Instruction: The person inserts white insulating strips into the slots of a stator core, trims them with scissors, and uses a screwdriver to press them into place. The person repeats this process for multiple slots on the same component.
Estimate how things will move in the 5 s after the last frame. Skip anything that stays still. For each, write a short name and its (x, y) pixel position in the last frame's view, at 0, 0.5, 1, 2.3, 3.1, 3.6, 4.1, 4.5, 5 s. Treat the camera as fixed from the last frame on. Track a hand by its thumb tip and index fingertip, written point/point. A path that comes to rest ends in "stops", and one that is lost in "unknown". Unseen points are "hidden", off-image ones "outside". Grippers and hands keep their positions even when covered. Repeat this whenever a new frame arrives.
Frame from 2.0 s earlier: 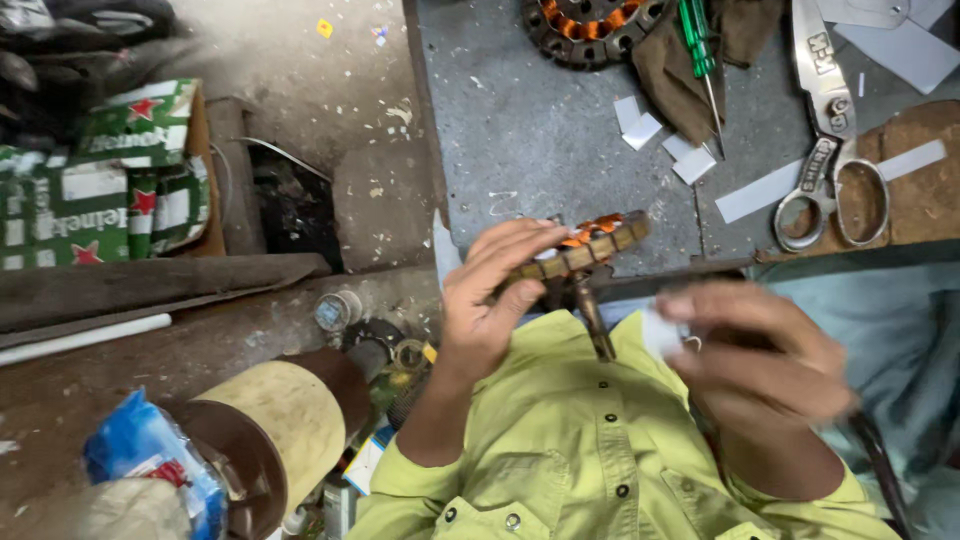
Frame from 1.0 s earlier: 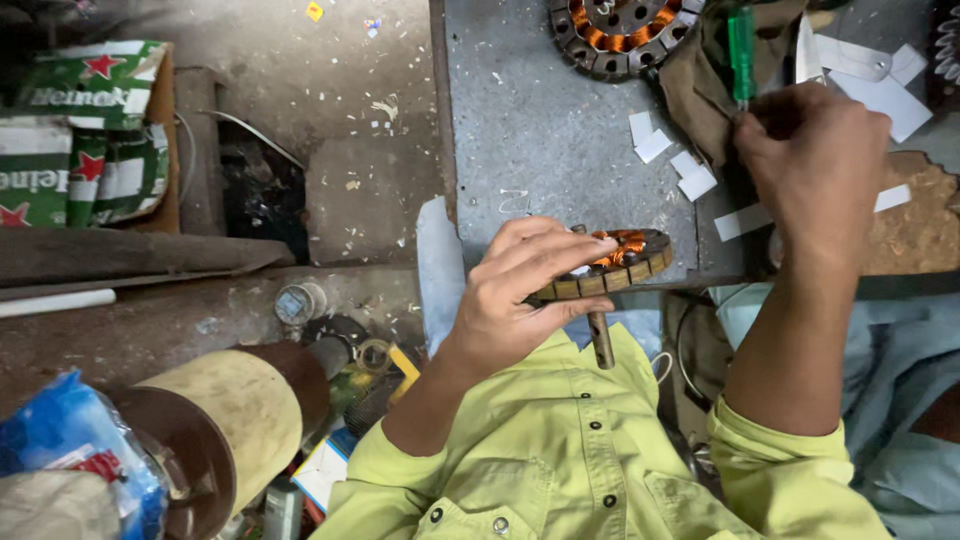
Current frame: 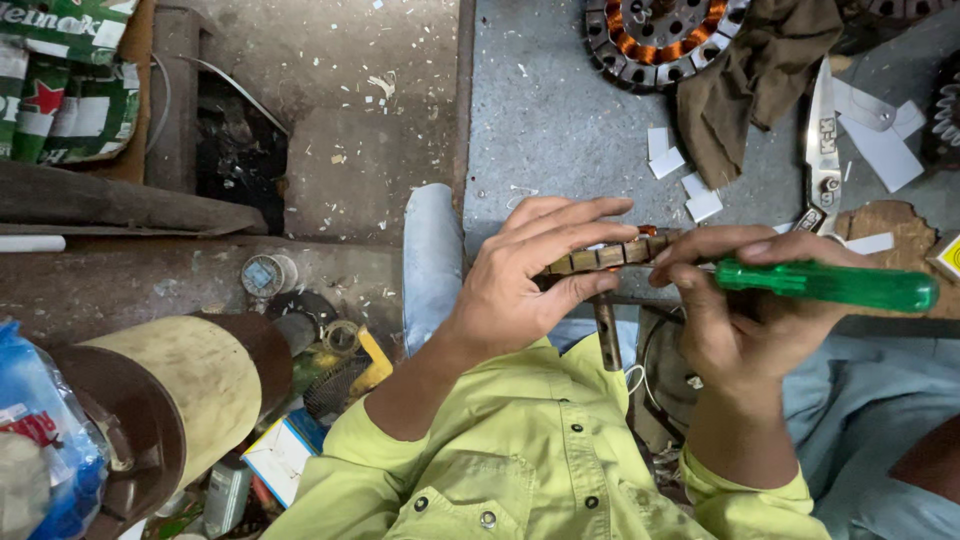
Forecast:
copper-wound stator core with shaft: (600, 255) (591, 239) (593, 241) (574, 245) (597, 247) (603, 252) (605, 256) (612, 255) (616, 256)
green-handled screwdriver: (750, 278) (800, 273) (764, 268) (777, 122) stops
left hand: (614, 285)/(626, 227) (594, 247)/(595, 206) (589, 261)/(593, 223) (567, 259)/(569, 216) (592, 268)/(591, 227) (599, 276)/(599, 235) (604, 277)/(607, 236) (598, 285)/(610, 237) (595, 305)/(616, 244)
right hand: (691, 259)/(772, 251) (746, 268)/(801, 251) (714, 253)/(789, 256) outside (638, 291)/(646, 286) (628, 283)/(637, 268) (632, 300)/(625, 271) (631, 295)/(623, 265) (663, 302)/(648, 261)

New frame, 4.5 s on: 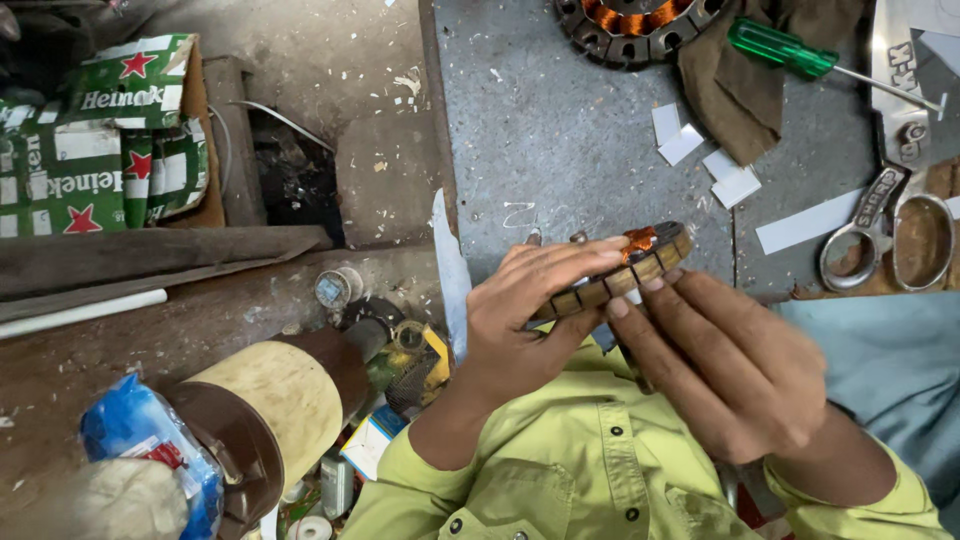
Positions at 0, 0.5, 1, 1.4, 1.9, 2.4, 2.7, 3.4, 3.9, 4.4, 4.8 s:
copper-wound stator core with shaft: (612, 274) (618, 274) (610, 280) (602, 317) (601, 321) (604, 322) (600, 303) (611, 219) (608, 187) (584, 166) (584, 166)
large steel scissors: (907, 137) (907, 137) (907, 137) (907, 137) (907, 137) (907, 137) (907, 137) (907, 137) (907, 137) (907, 137) (947, 194)
left hand: (607, 303)/(607, 254) (609, 322)/(620, 256) (617, 324)/(621, 261) (614, 376)/(590, 294) (617, 365)/(599, 302) (624, 370)/(600, 301) (614, 346)/(586, 260) (591, 254)/(597, 194) (586, 197)/(585, 146) (554, 216)/(556, 223) (739, 306)/(774, 229)
right hand: (639, 318)/(620, 289) (676, 323)/(646, 284) (646, 308)/(676, 272) (628, 337)/(650, 311) (630, 335)/(652, 322) (632, 345)/(653, 323) (616, 320)/(642, 289) (661, 229)/(658, 225) (648, 202)/(642, 173) (853, 259)/(903, 210) (897, 308)/outside

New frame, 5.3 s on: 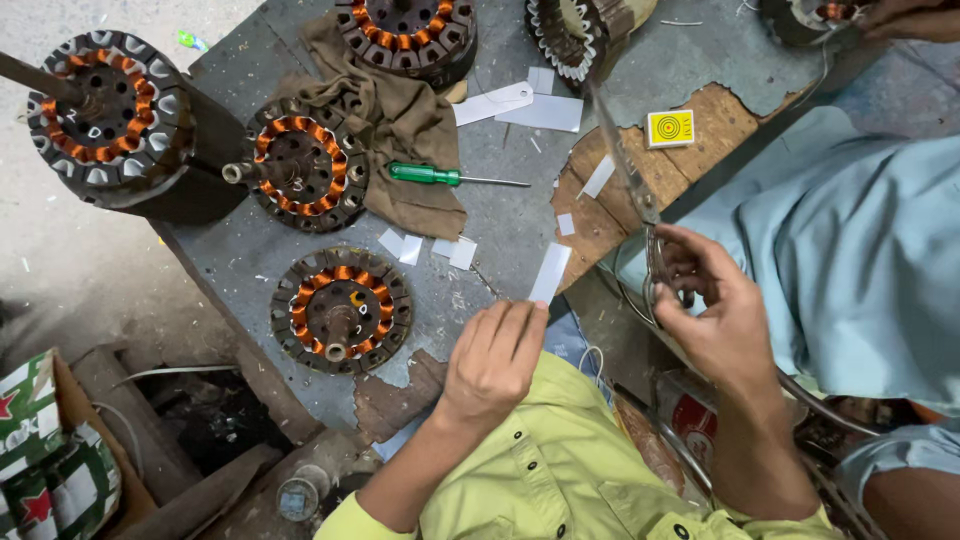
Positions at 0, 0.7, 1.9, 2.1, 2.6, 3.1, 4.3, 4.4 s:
copper-wound stator core with shaft: (342, 310) (342, 310) (342, 310) (342, 310) (342, 310) (342, 310) (386, 345) (399, 357)
large steel scissors: (645, 202) (576, 332) (561, 334) (567, 338) (545, 162) (531, 163) stops
long white insulating strip: (549, 276) (533, 247) (516, 233) stops
small white insulating piece: hidden hidden (488, 280) (486, 284) (494, 344) (465, 356) hidden hidden
left hand: (528, 335)/(533, 303) (499, 281)/(490, 255) (490, 289)/(472, 249) (489, 293)/(471, 254) (486, 343)/(488, 323) (454, 371)/(442, 350) (395, 372)/(354, 339) (413, 380)/(374, 345)
right hand: (655, 294)/(663, 231) (596, 428)/(580, 339) (569, 409)/(560, 325) (572, 408)/(564, 330) (546, 228)/(562, 150) (481, 361)/(476, 348) (539, 510)/(521, 492) (516, 504)/(499, 492)

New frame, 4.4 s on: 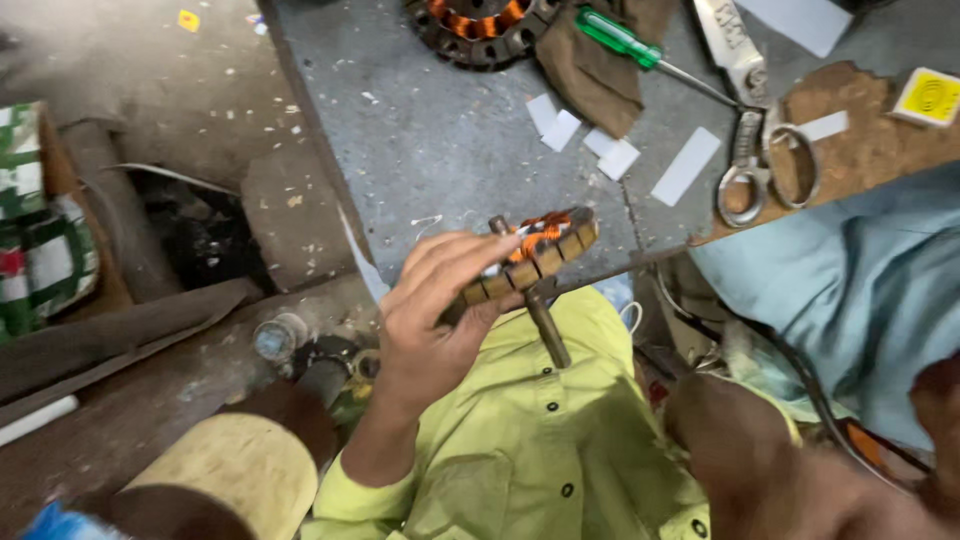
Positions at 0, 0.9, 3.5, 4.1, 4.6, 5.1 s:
copper-wound stator core with shaft: (522, 264) (530, 251) stops
green-handled screwdriver: (648, 57) (798, 240) (678, 50) stops
small white insulating piece: hidden hidden hidden (581, 274) (561, 262) (558, 258)
left hand: (523, 295)/(505, 240) (556, 285)/(535, 224) (529, 263)/(516, 223) (539, 265)/(528, 223) stops
right hand: (705, 509)/(712, 498) (762, 234)/(814, 179) outside (586, 276)/(598, 270) (568, 269)/(572, 260) (571, 285)/(558, 257)

